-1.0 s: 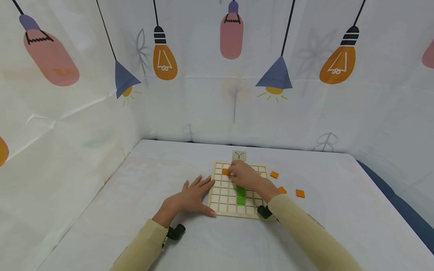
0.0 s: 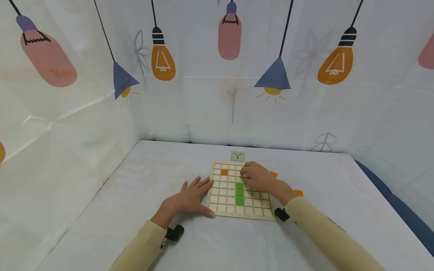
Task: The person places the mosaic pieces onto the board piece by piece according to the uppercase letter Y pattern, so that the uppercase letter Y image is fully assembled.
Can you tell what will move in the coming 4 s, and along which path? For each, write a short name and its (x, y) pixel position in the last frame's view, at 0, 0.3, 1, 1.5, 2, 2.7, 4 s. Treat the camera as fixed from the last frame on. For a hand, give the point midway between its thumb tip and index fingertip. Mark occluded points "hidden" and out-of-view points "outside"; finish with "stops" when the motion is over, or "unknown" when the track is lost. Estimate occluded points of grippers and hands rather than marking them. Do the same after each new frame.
orange square mosaic tile: (273, 174) (273, 174) (273, 174) (273, 174) (274, 175) (274, 175) (256, 174)
right hand: (243, 179) (250, 178) (264, 177) (272, 177) (276, 179) (276, 179) (257, 177)

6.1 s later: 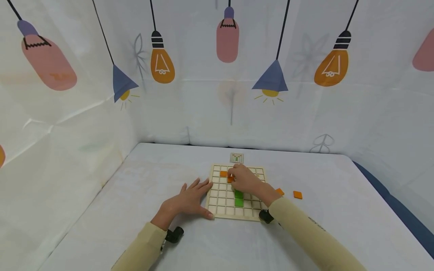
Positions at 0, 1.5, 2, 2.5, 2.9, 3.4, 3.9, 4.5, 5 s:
right hand: (231, 182) (245, 184) (255, 184) (265, 185) (274, 186) (279, 191) (280, 197) stops

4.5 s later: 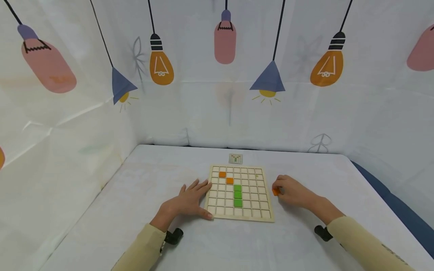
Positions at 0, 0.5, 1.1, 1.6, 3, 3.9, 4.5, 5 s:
orange square mosaic tile: (277, 191) (275, 189) (271, 187) (267, 184) (250, 179) (246, 181) stops
right hand: (279, 196) (277, 195) (273, 191) (268, 188) (251, 182) stops

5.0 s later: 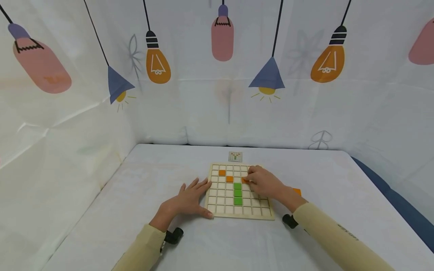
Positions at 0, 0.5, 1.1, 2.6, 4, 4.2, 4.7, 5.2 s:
right hand: (248, 182) (253, 184) (262, 183) (287, 189) (299, 194) (300, 194) (300, 194) (297, 192)

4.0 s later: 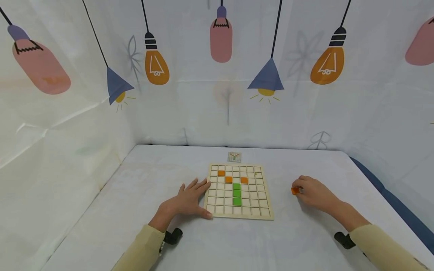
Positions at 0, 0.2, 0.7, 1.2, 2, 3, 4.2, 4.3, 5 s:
orange square mosaic tile: (295, 191) (296, 191) (295, 191) (290, 189) (285, 185) (274, 182) (262, 176) (261, 175) (256, 174)
right hand: (297, 194) (298, 195) (298, 195) (295, 193) (289, 189) (278, 186) (265, 179) (264, 179) (258, 178)

